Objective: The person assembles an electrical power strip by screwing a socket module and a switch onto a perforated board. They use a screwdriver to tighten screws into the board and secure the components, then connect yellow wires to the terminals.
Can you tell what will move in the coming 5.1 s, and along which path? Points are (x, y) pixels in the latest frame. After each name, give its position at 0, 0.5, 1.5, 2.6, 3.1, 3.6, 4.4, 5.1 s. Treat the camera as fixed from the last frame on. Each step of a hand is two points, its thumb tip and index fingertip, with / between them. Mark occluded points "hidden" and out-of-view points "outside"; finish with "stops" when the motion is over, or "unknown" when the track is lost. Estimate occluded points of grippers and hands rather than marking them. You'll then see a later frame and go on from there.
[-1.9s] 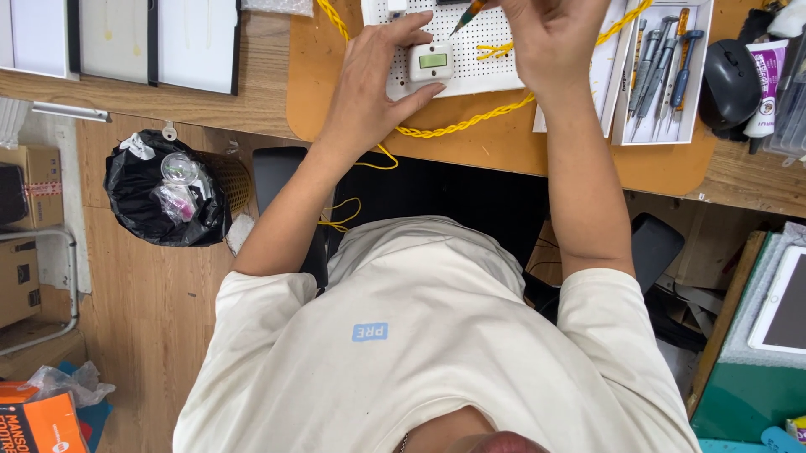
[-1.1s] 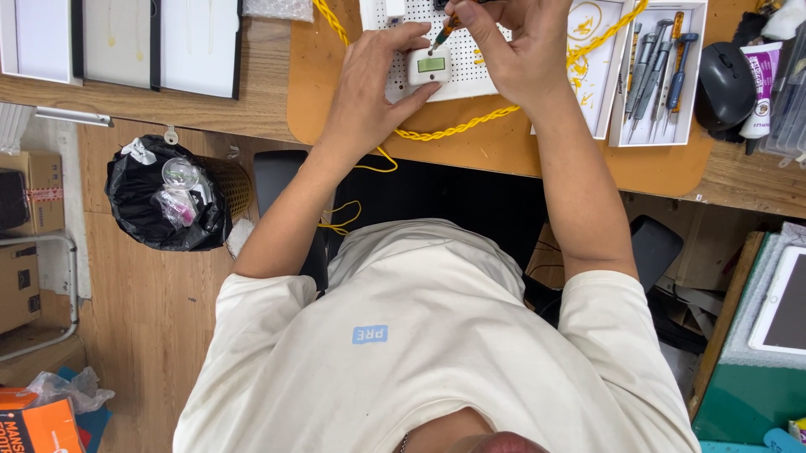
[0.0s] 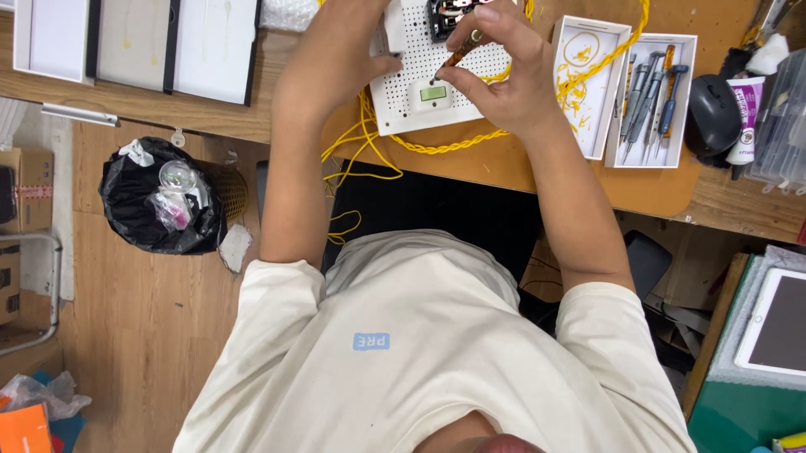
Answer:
left hand: (396, 69)/outside (394, 68)/(399, 7) (424, 88)/(452, 30) (460, 74)/(460, 35) (454, 70)/(468, 44) (457, 74)/(431, 73) (462, 72)/(455, 49) (461, 68)/(469, 58)
right hand: (438, 64)/(478, 20) (441, 64)/(466, 22) (443, 56)/outside (438, 66)/(449, 22) (437, 70)/(457, 2) (428, 81)/(440, 26) (438, 78)/(440, 22) (443, 68)/(454, 30)

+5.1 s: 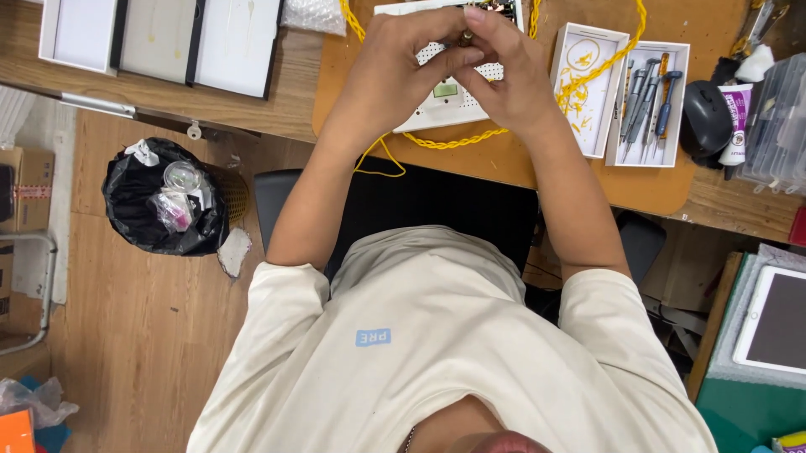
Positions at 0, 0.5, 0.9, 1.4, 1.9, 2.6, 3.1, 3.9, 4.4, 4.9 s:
orange and green precision screwdriver: (465, 39) (467, 34) (463, 35) (460, 30) (464, 32) (470, 30) (471, 32) (453, 34) (445, 33) (455, 36)
left hand: (478, 50)/(486, 40) (476, 47)/(485, 25) (494, 54)/(452, 45) (485, 48)/(450, 40) (485, 48)/(465, 38) (492, 43)/(460, 38) (478, 47)/(478, 39) (476, 51)/(440, 42) (490, 46)/(432, 38) (498, 55)/(441, 43)
right hand: (455, 60)/(470, 17) (454, 61)/(480, 4) (455, 67)/(471, 13) (438, 86)/(467, 9) (455, 68)/outside (439, 80)/(471, 3) (451, 66)/outside (449, 66)/outside (449, 67)/outside (453, 66)/(463, 2)

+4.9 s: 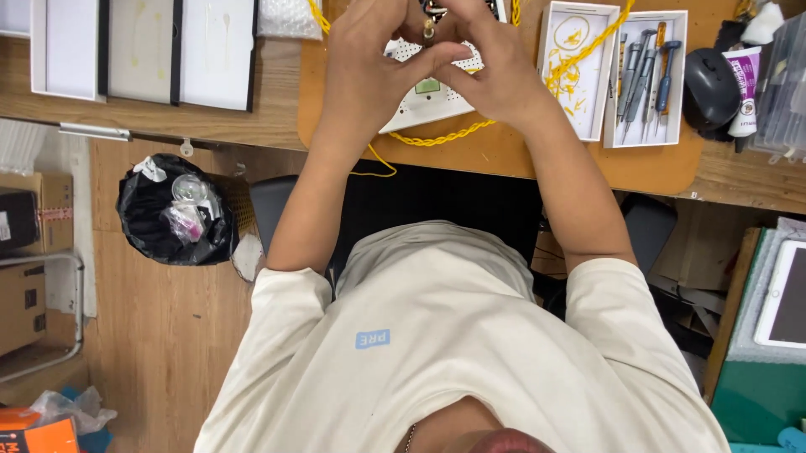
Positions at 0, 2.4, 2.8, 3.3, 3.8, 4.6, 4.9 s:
orange and green precision screwdriver: (428, 30) (467, 10) (441, 64) (443, 53) (450, 70) (444, 73) (436, 85)
white switch with green rocker: (428, 87) (428, 87) (428, 87) (423, 94) (422, 97) (415, 98) (422, 95)
left hand: (471, 47)/(411, 41) outside (414, 126)/(419, 53) (415, 117)/(427, 45) (416, 118)/(431, 57) (415, 119)/(425, 70) (429, 112)/(438, 47)
right hand: (434, 60)/outside outside (427, 81)/(433, 63) (427, 83)/(453, 22) (426, 88)/(461, 41) (424, 90)/(436, 47) (420, 87)/(427, 58)

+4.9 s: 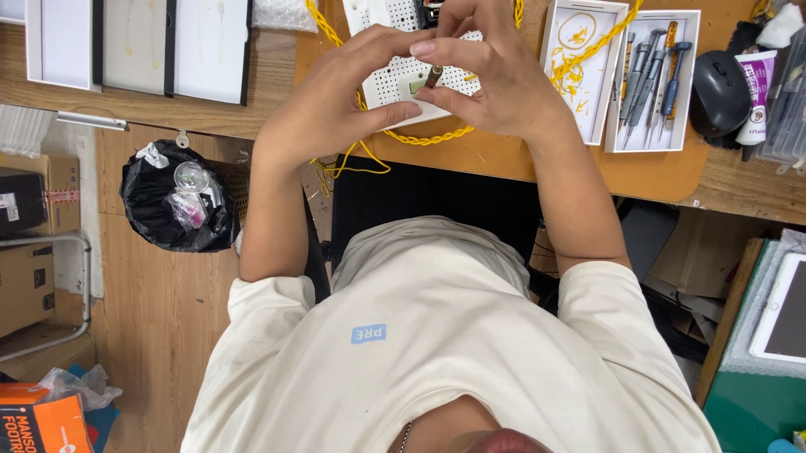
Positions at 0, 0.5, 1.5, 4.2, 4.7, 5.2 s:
orange and green precision screwdriver: (433, 77) (442, 80) (425, 91) (439, 58) (437, 59) (427, 45)
left hand: (425, 106)/(435, 37) (435, 86)/(445, 71) (447, 104)/(455, 97) (447, 76)/(464, 58) (445, 74)/(457, 60) (446, 59)/(440, 53)
right hand: (418, 78)/(422, 49) (420, 84)/(422, 60) (434, 96)/(418, 15) unknown

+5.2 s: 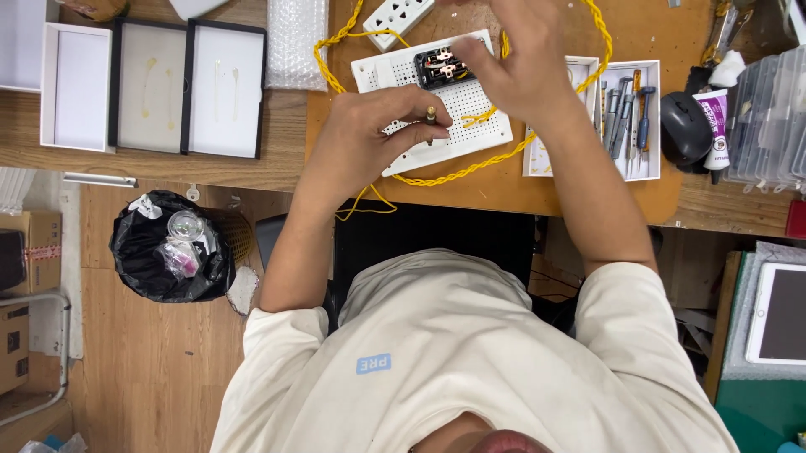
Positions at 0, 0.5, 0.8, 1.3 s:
left hand: (447, 129)/(443, 124) (461, 136)/(434, 124) (467, 148)/(473, 124) (468, 136)/(442, 128)
right hand: (470, 74)/(450, 7) (425, 148)/(437, 107) (428, 141)/(439, 128) (425, 151)/(439, 131)

